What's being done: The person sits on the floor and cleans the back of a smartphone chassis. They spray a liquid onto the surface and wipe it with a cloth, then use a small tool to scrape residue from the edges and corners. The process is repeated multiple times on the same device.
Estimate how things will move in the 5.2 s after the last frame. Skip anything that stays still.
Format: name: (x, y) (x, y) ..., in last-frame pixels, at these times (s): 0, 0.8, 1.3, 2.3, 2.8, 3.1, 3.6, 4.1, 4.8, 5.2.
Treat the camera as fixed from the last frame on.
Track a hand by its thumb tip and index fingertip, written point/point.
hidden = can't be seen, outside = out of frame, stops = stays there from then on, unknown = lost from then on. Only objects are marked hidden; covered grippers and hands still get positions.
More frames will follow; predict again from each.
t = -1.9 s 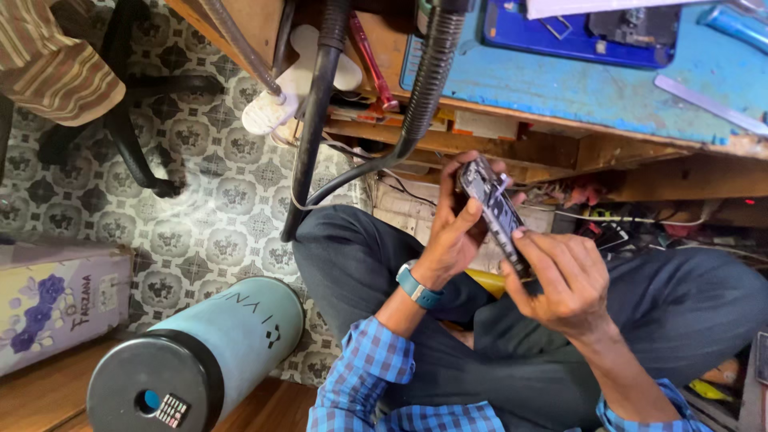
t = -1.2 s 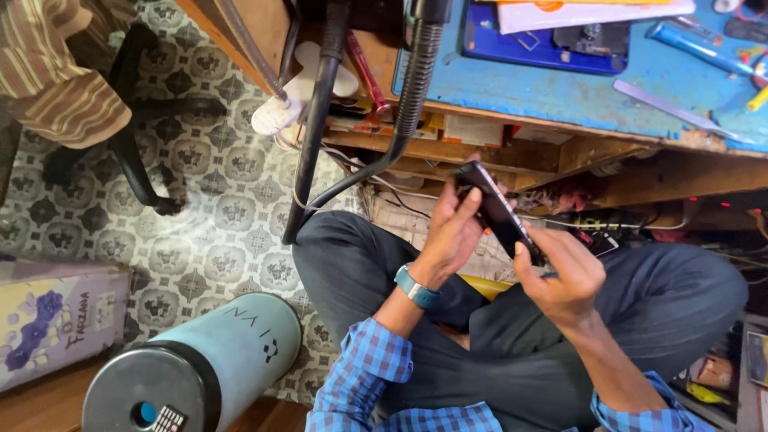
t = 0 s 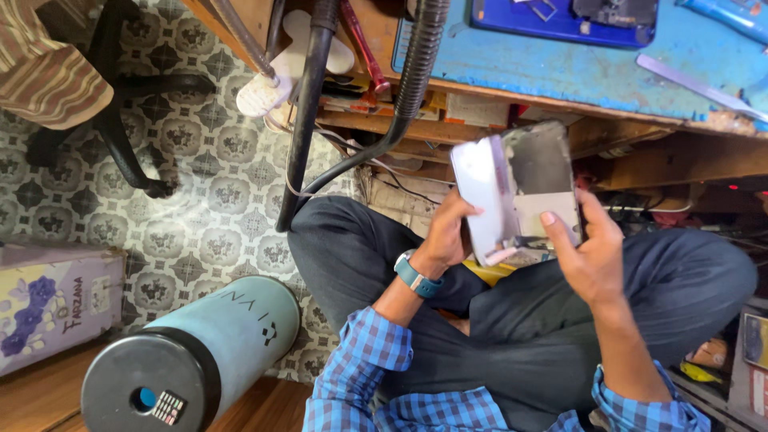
black and silver smartphone chassis: (542, 184) (570, 183) (589, 182) (569, 218) (595, 209) (562, 235) (481, 205) (516, 231) (534, 215) (538, 217)
phone display panel with flex cable: (484, 199) (519, 177) (528, 185) (506, 215) (444, 275) (110, 361) outside outside outside outside
left hand: (477, 208)/(496, 180) (524, 226)/(536, 184) (521, 212)/(515, 208) (511, 195)/(503, 174) (445, 243)/(443, 208) (174, 304)/(153, 258) outside (285, 330)/(273, 301) (492, 177)/(539, 137) (499, 174)/(562, 155)
right hand: (546, 214)/(555, 194) (562, 211)/(585, 195) (583, 210)/(600, 192) (561, 214)/(566, 203) (594, 209)/(612, 225) (523, 188)/(545, 201) (476, 204)/(487, 204) (529, 228)/(513, 205) (624, 190)/(612, 191) (620, 184)/(616, 183)

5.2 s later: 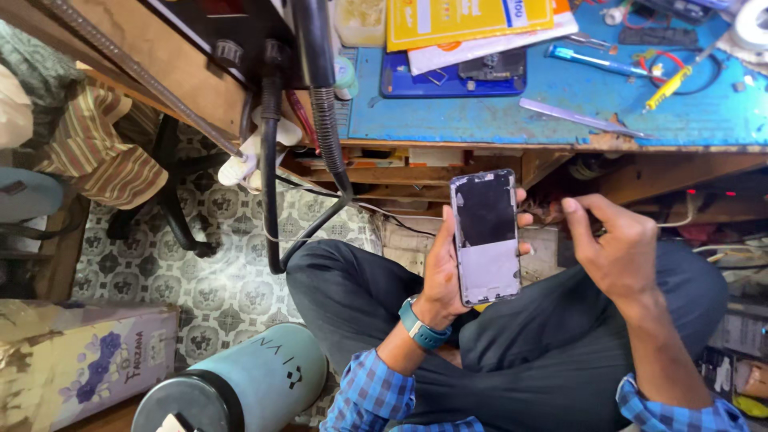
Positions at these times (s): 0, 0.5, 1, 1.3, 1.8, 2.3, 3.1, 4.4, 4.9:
black and silver smartphone chassis: (486, 238) (453, 228) (462, 197) (462, 187) (460, 193) (477, 193) (486, 213) (493, 205) (465, 168)
clear spray bottle with white nozzle: (590, 167) (594, 164) (616, 177) (686, 310) (598, 284) (558, 239) (583, 247) (553, 256) (558, 257)
left hand: (442, 205)/(502, 182) (418, 229)/(456, 167) (455, 225)/(398, 142) (463, 206)/(401, 133) (467, 208)/(409, 142) (485, 207)/(429, 143) (487, 215)/(445, 155) (504, 188)/(488, 155) (452, 154)/(423, 130)
right hand: (571, 200)/(571, 199) (599, 183)/(610, 148) (618, 192)/(639, 154) (662, 281)/(728, 229) (591, 273)/(625, 170) (523, 231)/(568, 199) (541, 231)/(609, 199) (516, 245)/(551, 217) (515, 245)/(563, 223)

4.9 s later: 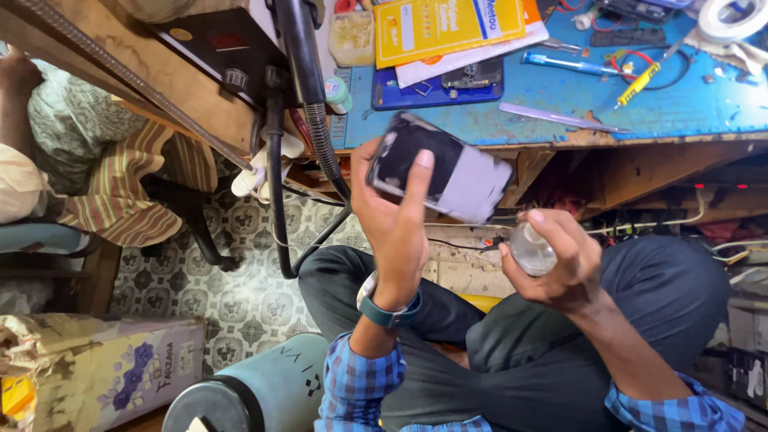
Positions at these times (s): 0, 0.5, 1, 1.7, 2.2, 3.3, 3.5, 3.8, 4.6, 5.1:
black and silver smartphone chassis: (440, 169) (496, 176) (471, 172) (477, 170) (499, 186) (486, 207) (489, 208) (473, 210) (416, 208) (450, 177)
clear spray bottle with white nozzle: (532, 247) (537, 257) (511, 264) (529, 251) (558, 234) (558, 224) (557, 219) (594, 202) (590, 175) (566, 157)
left hand: (427, 157)/(402, 138) (445, 191)/(442, 157) (460, 222)/(434, 196) (469, 221)/(441, 197) (484, 234)/(460, 207) (467, 250)/(443, 223) (470, 252)/(448, 226) (449, 250)/(429, 225) (376, 225)/(371, 207) (429, 193)/(413, 156)
right hand: (502, 242)/(537, 216) (509, 256)/(564, 217) (483, 259)/(509, 238) (503, 241)/(535, 222) (523, 223)/(567, 206) (537, 231)/(564, 195) (536, 222)/(561, 191) (575, 215)/(600, 174) (590, 159)/(588, 140) (603, 139)/(608, 116)

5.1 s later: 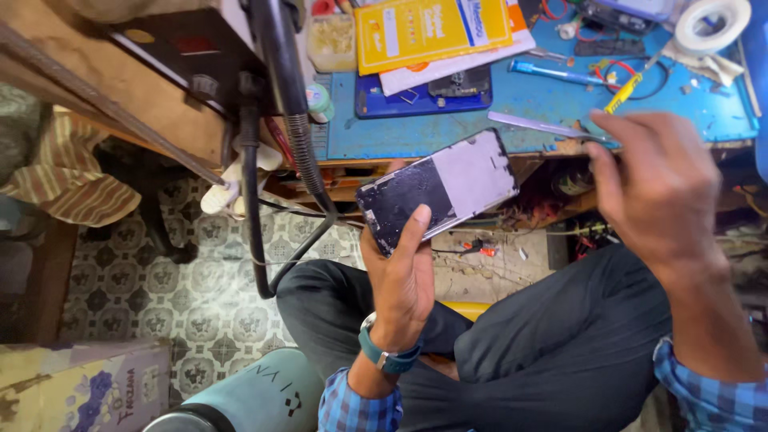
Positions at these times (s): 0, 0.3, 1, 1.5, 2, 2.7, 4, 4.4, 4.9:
thin metal scalpel: (550, 128) (551, 124) (522, 246) (533, 237) (528, 239) (543, 244) (531, 251) (529, 253) (530, 259)
left hand: (418, 210)/(397, 170) (399, 205)/(392, 172) (430, 210)/(399, 167) (429, 206)/(401, 163) (425, 200)/(402, 163) (419, 195)/(396, 159) (428, 201)/(403, 163) stops
right hand: (589, 152)/(594, 129) (579, 155)/(569, 125) (502, 201)/(496, 192) (512, 199)/(509, 184) (509, 197)/(501, 183) (516, 196)/(512, 185) (513, 203)/(506, 192) (513, 208)/(507, 195) (516, 211)/(507, 200)

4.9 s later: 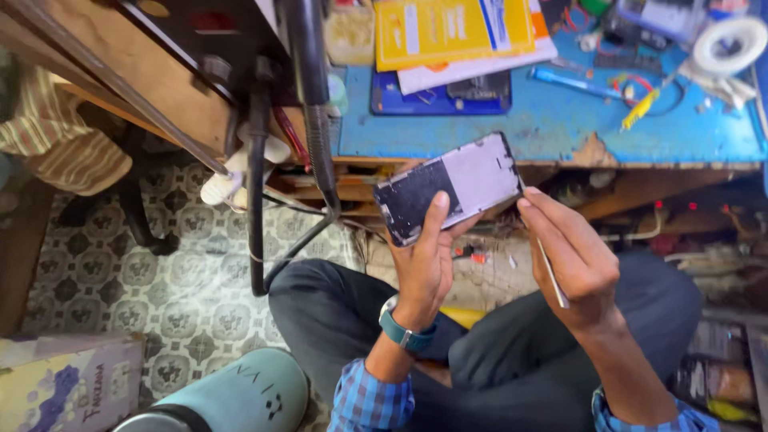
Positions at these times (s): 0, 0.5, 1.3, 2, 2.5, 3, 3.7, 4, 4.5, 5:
black and silver smartphone chassis: (449, 188) (447, 181) (448, 180) (448, 179) (445, 177) (436, 170) (440, 178) stops
thin metal scalpel: (545, 258) (551, 253) (549, 242) (548, 241) (543, 253) (529, 223) (526, 229) (526, 229) (524, 233) (519, 208)
left hand: (441, 195)/(417, 160) (441, 190)/(416, 154) (444, 191)/(416, 153) (446, 191)/(418, 153) (439, 187)/(411, 149) (436, 185)/(408, 146) (435, 187)/(410, 148) stops
right hand: (534, 209)/(527, 197) (535, 206)/(530, 194) (535, 200)/(528, 187) (534, 197)/(528, 182) (530, 210)/(526, 192) (520, 185)/(510, 161) (520, 194)/(507, 167) (522, 192)/(506, 163) (522, 195)/(507, 166) (519, 178)/(505, 149)

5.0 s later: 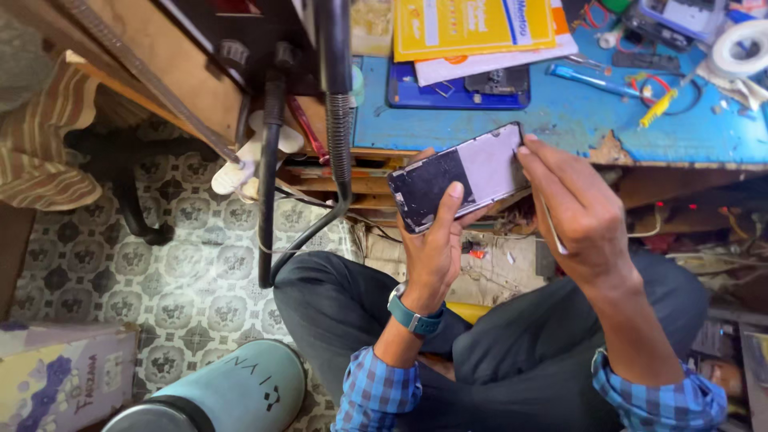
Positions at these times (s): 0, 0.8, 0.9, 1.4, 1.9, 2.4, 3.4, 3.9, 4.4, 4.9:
black and silver smartphone chassis: (460, 176) (465, 186) (460, 181) (463, 185) (471, 177) (463, 180) (471, 190) (462, 181) (464, 181) (472, 183)
thin metal scalpel: (546, 209) (559, 221) (554, 218) (580, 249) (671, 117) (618, 125) stops
red patterned cloth rag: hidden hidden hidden hidden (552, 215) (538, 216) (541, 236) (528, 224) (523, 215) (529, 236)
left hand: (457, 191)/(434, 153) (460, 195)/(436, 158) (460, 196)/(436, 159) (458, 196)/(433, 158) (466, 188)/(437, 149) (459, 194)/(429, 157) (472, 199)/(442, 165) (463, 193)/(434, 156) stops
right hand: (539, 183)/(529, 154) (543, 193)/(534, 165) (541, 190)/(532, 162) (561, 213)/(557, 188) (664, 133)/(678, 117) (560, 200)/(564, 194) (552, 172)/(551, 152) (538, 172)/(536, 149) (537, 174)/(533, 157) (543, 190)/(539, 179)

